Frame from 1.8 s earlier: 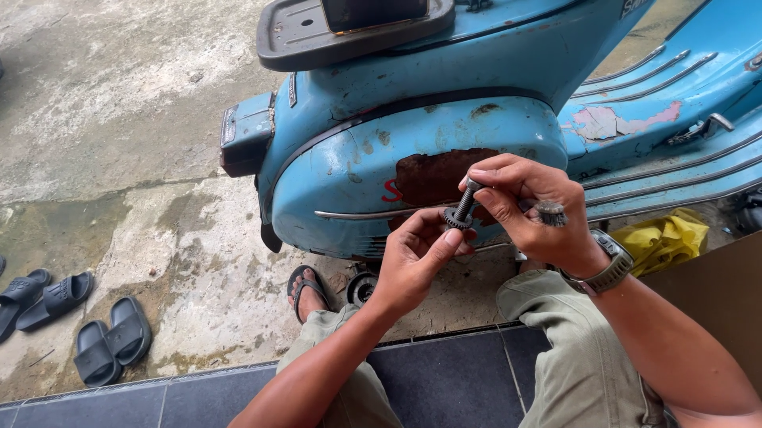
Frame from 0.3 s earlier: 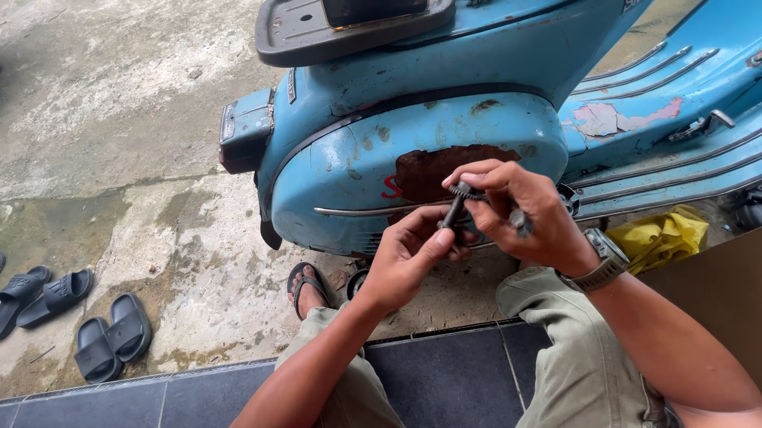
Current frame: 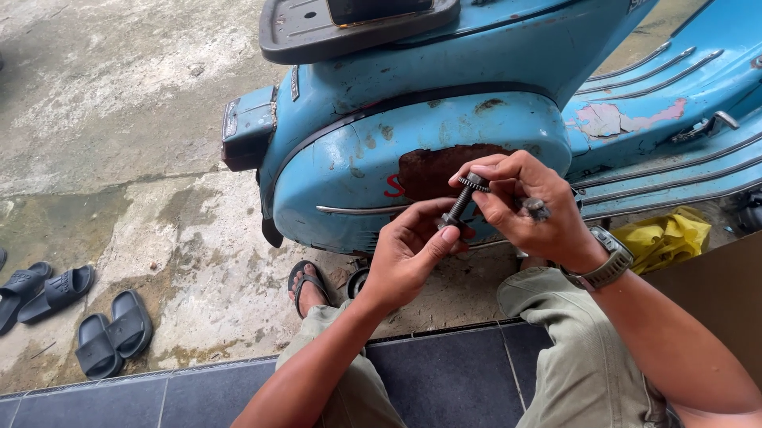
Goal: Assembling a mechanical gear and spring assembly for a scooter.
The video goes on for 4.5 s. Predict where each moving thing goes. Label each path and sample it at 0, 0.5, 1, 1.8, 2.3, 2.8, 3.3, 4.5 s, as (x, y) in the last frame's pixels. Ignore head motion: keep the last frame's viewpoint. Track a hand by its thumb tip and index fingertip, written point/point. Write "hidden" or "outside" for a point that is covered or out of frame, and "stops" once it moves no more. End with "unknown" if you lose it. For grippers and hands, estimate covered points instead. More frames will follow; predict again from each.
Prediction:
metal gear on a threaded shaft: (461, 203) (458, 199) (457, 205) (461, 211) (462, 211) (462, 213) (459, 213) (466, 218)
left hand: (454, 230)/(458, 202) (445, 224)/(441, 209) (438, 224)/(435, 212) (457, 226)/(461, 188) (461, 234)/(460, 192) (461, 235)/(460, 195) (460, 232)/(469, 213) (466, 235)/(478, 221)
right hand: (475, 192)/(474, 172) (483, 190)/(471, 149) (474, 204)/(469, 172) (467, 210)/(463, 180) (471, 208)/(459, 177) (471, 210)/(460, 188) (469, 209)/(469, 186) (479, 200)/(477, 139)

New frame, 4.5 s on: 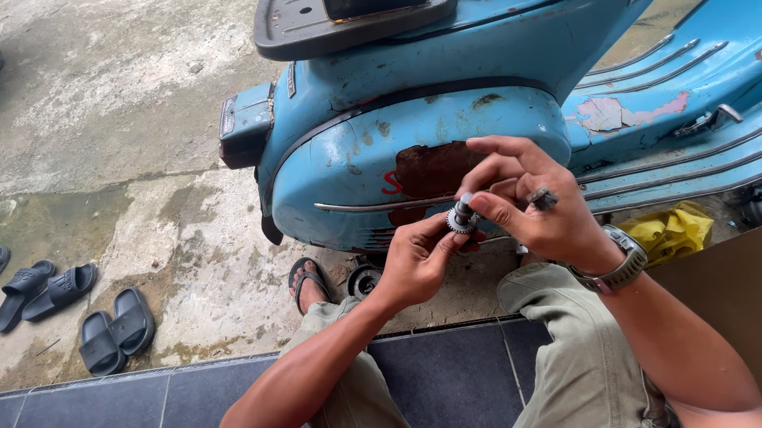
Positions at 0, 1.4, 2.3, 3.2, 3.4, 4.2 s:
metal gear on a threaded shaft: (463, 215) (458, 215) (455, 212) (437, 209) (434, 203) (440, 193)
small blue-handled brush: (539, 200) (537, 203) (518, 224) (505, 185) (506, 176) (475, 198)
left hand: (463, 232)/(476, 218) (460, 230)/(470, 211) (451, 227)/(453, 214) (442, 217)/(445, 185) (437, 217)/(438, 181) (445, 220)/(443, 187)
right hand: (475, 197)/(474, 135) (472, 202)/(467, 143) (458, 225)/(453, 205) (512, 192)/(485, 140) (491, 197)/(481, 168) (483, 199)/(469, 185)

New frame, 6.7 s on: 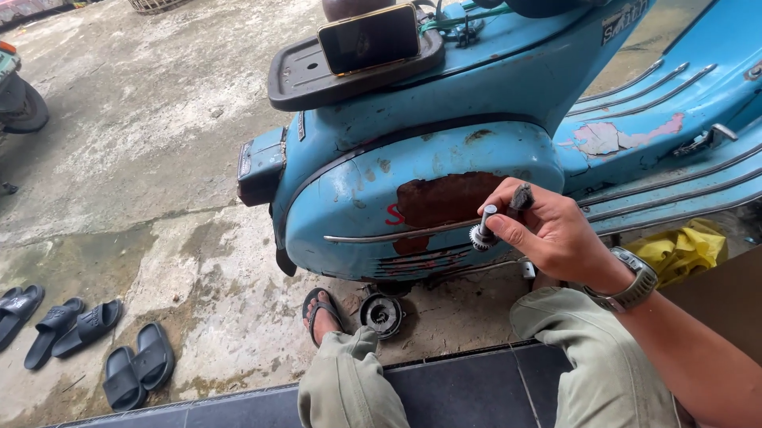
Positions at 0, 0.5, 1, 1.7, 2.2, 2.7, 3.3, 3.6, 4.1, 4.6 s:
metal gear on a threaded shaft: (485, 229) (476, 235) (483, 222) (461, 241) (437, 223) (449, 227) (448, 226) (449, 228) (452, 233) (453, 236)
small blue-handled brush: (519, 201) (508, 209) (529, 196) (493, 216) (474, 213) (468, 229) (464, 231) (462, 231) (470, 223) (477, 212)
right hand: (492, 217)/(483, 211) (482, 222)/(473, 218) (492, 218)/(485, 208) (460, 228)/(453, 226) (483, 217)/(469, 194) (481, 225)/(465, 211) (474, 226)/(460, 220) (472, 225)/(458, 221) (477, 217)/(464, 214) (488, 204)/(478, 203)

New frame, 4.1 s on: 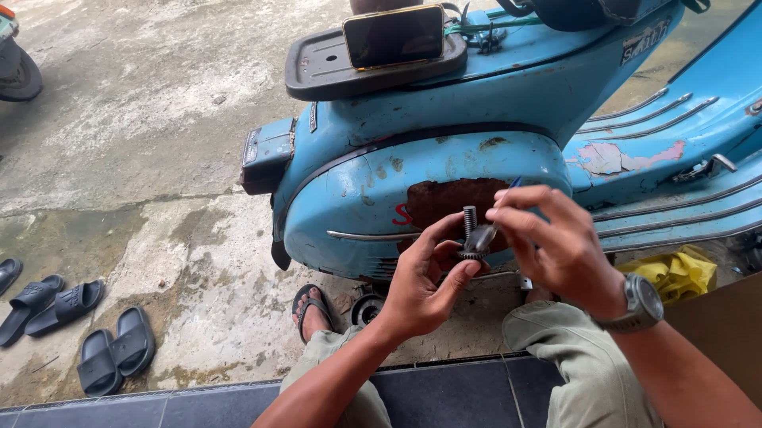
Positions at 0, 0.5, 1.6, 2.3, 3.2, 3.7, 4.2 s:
right hand: (498, 223)/(486, 219) (510, 211)/(500, 209) (498, 216)/(489, 213) (499, 216)/(489, 215) (498, 223)/(487, 221) (503, 215)/(495, 214) (496, 219)/(486, 218)

